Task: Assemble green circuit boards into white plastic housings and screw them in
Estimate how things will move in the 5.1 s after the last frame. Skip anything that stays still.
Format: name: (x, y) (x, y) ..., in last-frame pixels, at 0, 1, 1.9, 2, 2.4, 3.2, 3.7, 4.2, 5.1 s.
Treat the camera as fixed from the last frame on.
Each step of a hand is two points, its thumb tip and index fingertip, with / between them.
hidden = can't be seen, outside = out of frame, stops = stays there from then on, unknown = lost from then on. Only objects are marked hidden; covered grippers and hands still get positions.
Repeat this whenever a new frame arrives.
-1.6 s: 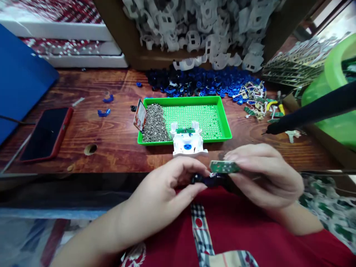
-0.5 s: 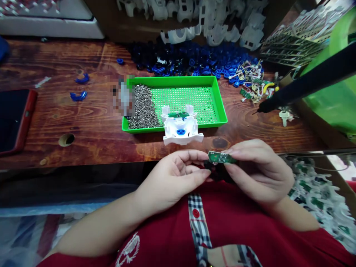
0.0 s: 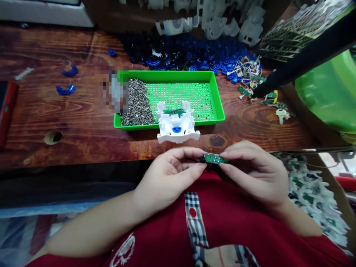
small green circuit board: (214, 158) (208, 151) (205, 154) (205, 153) (205, 152) (203, 156) (203, 148) (203, 148) (180, 112)
black plastic bracket: (211, 165) (205, 158) (202, 154) (202, 154) (202, 153) (199, 156) (206, 158) (202, 155) (181, 121)
left hand: (208, 167)/(206, 156) (205, 155)/(206, 149) (201, 161)/(204, 149) (200, 161)/(204, 147) (200, 159)/(204, 147) (198, 162)/(201, 151) (199, 149)/(195, 145) (197, 153)/(195, 145) (184, 147)/(191, 128)
right hand: (224, 169)/(223, 157) (216, 165)/(214, 155) (211, 164)/(206, 153) (211, 163)/(206, 149) (211, 162)/(205, 143) (210, 165)/(202, 148) (208, 167)/(210, 146) (210, 164)/(209, 144) (191, 131)/(185, 108)

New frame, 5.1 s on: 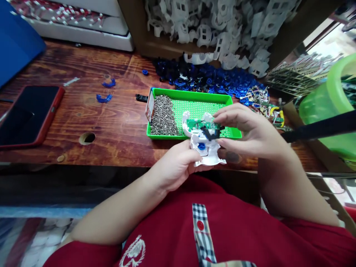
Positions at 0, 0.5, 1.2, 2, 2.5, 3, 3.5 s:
small green circuit board: (210, 127) (205, 154) (208, 157) (204, 161) (205, 163) (194, 158) (199, 159)
black plastic bracket: (210, 134) (208, 161) (208, 160) (204, 164) (207, 169) (194, 162) (199, 162)
white plastic housing with circuit board: (201, 139) (203, 140) (205, 144) (206, 148) (205, 154) (190, 151) (195, 153)
black electric screwdriver: (323, 128) (323, 128) (323, 128) (323, 128) (323, 128) (318, 108) (292, 85)
left hand: (214, 158)/(220, 142) (218, 165)/(214, 135) (212, 162)/(213, 146) (216, 164)/(214, 153) (215, 167)/(212, 153) (206, 159)/(200, 154) (212, 160)/(206, 154)
right hand: (219, 144)/(215, 124) (221, 170)/(213, 151) (221, 164)/(216, 156) (214, 162)/(212, 153) unknown

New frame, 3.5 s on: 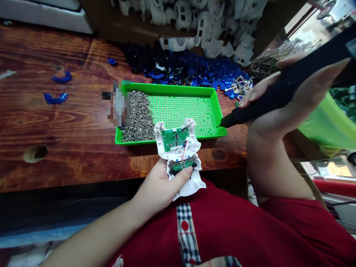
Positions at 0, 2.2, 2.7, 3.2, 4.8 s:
small green circuit board: (182, 165) (189, 163) (190, 162) (185, 160) (187, 157)
black plastic bracket: (183, 170) hidden hidden (187, 164) (190, 160)
white plastic housing with circuit board: (179, 156) (185, 154) (185, 153) (181, 151) (183, 148)
left hand: (196, 167)/(191, 158) (202, 162)/(199, 152) (201, 161)/(198, 151) (198, 158)/(198, 156) (200, 157)/(199, 150)

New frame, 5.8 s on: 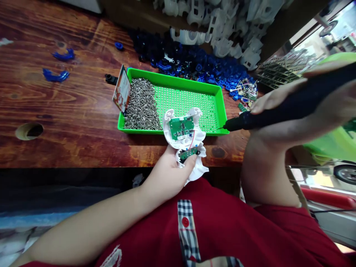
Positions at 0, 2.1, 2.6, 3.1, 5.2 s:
small green circuit board: (189, 154) (190, 158) (191, 159) (187, 155) (196, 171)
white plastic housing with circuit board: (185, 144) (190, 148) (189, 150) (186, 147) (194, 160)
black electric screwdriver: (295, 102) hidden hidden (293, 95) hidden
left hand: (201, 153)/(197, 145) (201, 160)/(198, 147) (201, 162)/(198, 146) (199, 158)/(196, 150) (204, 176)/(202, 152)

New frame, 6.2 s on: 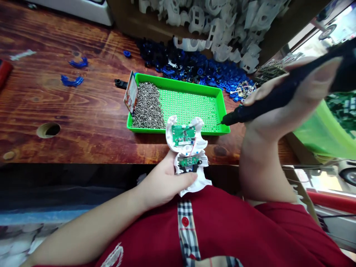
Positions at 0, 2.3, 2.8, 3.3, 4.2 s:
small green circuit board: (189, 161) (198, 155) (197, 158) (191, 154) (190, 152)
black plastic bracket: (189, 168) hidden hidden (191, 159) (191, 157)
white plastic housing with circuit board: (187, 153) (193, 146) (193, 149) (191, 146) (189, 144)
black electric screwdriver: (292, 86) hidden hidden (283, 94) (290, 83)
left hand: (203, 174)/(199, 152) (207, 160)/(203, 140) (208, 161)/(205, 141) (205, 164)/(205, 150) (203, 161)/(200, 145)

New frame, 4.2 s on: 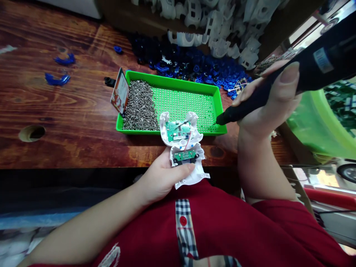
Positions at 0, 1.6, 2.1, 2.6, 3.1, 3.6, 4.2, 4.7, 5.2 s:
small green circuit board: (184, 156) (199, 160) (197, 162) (201, 168) (200, 171) hidden hidden hidden hidden
black plastic bracket: (185, 161) (199, 164) (199, 167) hidden hidden hidden hidden hidden hidden
white plastic housing with circuit board: (182, 147) (195, 149) (195, 153) (197, 152) (196, 154) (203, 159) (203, 160) (202, 166) (204, 167)
black electric screwdriver: (289, 82) hidden hidden (317, 141) stops
left hand: (197, 165)/(195, 147) (207, 169)/(202, 140) (212, 172)/(203, 151) (207, 176)/(204, 146) (203, 178)/(202, 150) (204, 185)/(207, 155) (200, 184)/(208, 161) (193, 191)/(202, 175) (188, 186)/(201, 172)

